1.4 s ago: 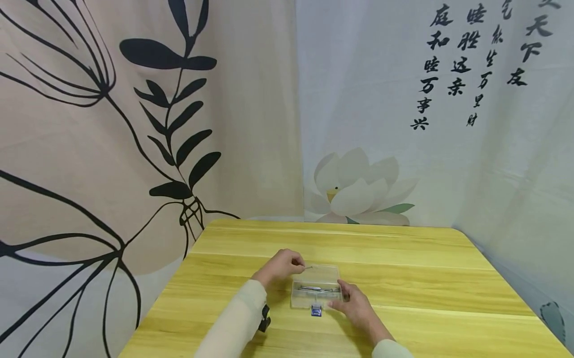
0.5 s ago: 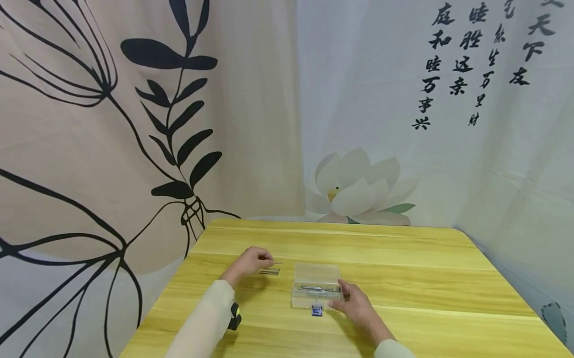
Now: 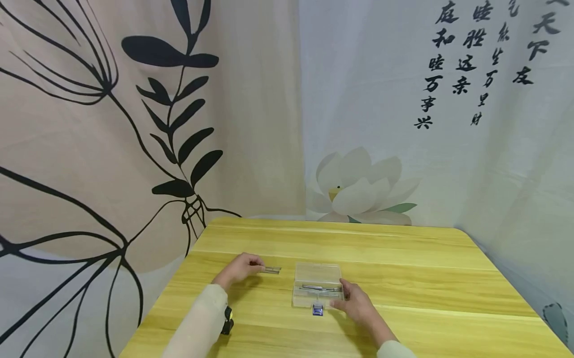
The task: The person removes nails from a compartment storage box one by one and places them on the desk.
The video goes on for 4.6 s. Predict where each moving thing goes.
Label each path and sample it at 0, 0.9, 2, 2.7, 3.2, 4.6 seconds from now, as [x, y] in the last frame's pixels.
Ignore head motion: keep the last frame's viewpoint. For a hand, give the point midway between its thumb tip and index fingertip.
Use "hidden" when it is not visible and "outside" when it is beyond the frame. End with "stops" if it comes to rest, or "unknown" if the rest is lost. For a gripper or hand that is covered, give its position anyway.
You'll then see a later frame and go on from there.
left hand: [259, 268] [264, 273] [255, 274] [272, 260] [304, 268] [316, 288]

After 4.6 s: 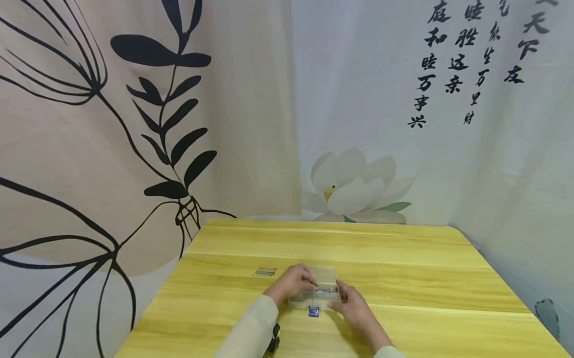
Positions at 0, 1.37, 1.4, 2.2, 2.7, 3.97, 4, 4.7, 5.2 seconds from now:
silver metal nail: hidden hidden hidden [324, 291] [322, 289] [277, 266] [275, 266] [262, 274] [260, 279]
left hand: [311, 288] [311, 291] [311, 291] [312, 291] [311, 287] [269, 265] [267, 265] [251, 274] [249, 278]

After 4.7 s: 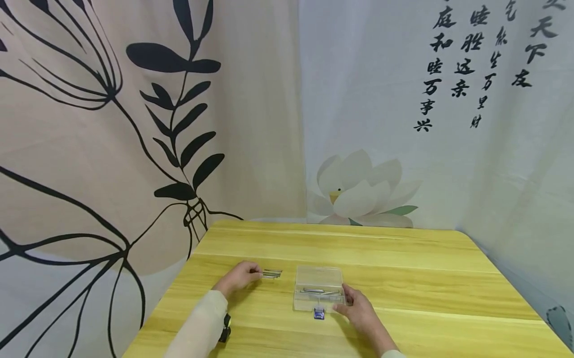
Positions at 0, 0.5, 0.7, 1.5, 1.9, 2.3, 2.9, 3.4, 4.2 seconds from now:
left hand: [256, 276] [255, 279] [253, 281] [253, 277] [255, 272] [273, 266] [301, 273] [315, 282] [318, 290]

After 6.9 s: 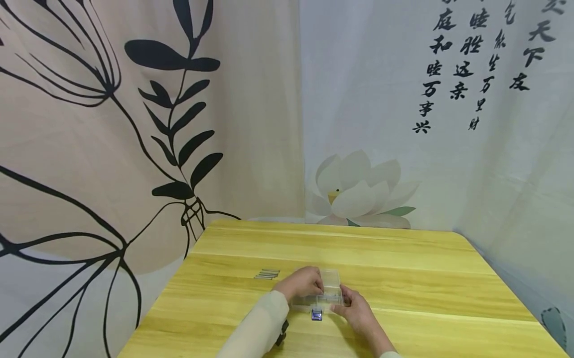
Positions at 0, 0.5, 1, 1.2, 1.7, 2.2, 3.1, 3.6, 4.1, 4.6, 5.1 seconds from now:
silver metal nail: hidden [315, 282] [317, 279] [317, 278] [303, 280] [290, 285] [264, 281] stops
left hand: [318, 293] [318, 284] [320, 280] [317, 280] [297, 279] [280, 283] [250, 279] [250, 280] [250, 278] [266, 267] [295, 269]

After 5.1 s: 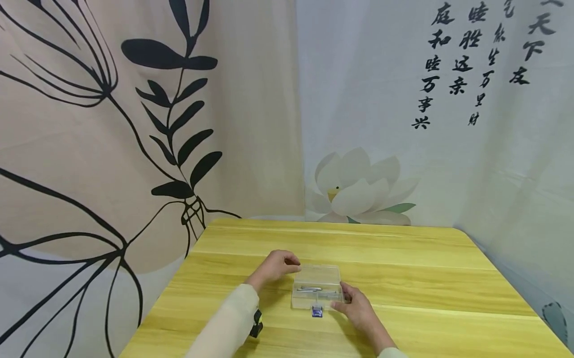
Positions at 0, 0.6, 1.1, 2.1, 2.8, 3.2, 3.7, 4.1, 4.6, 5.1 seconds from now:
left hand: [295, 267] [314, 280] [316, 285] [315, 291] stops

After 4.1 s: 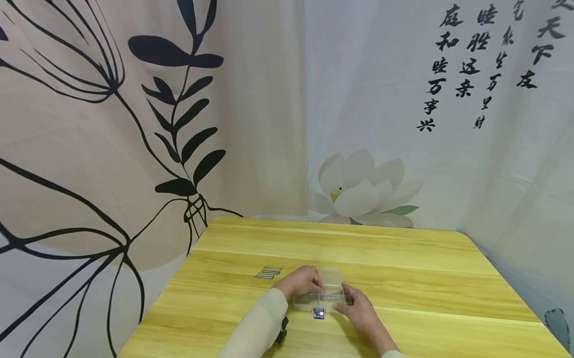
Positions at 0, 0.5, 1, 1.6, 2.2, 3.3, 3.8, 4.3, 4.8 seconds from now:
silver metal nail: hidden hidden hidden [326, 288] [315, 275] [267, 277] [267, 282] [262, 285] [265, 279]
left hand: [318, 293] [318, 291] [318, 293] [319, 290] [307, 274] [258, 276] [260, 282] [252, 282] [256, 277]

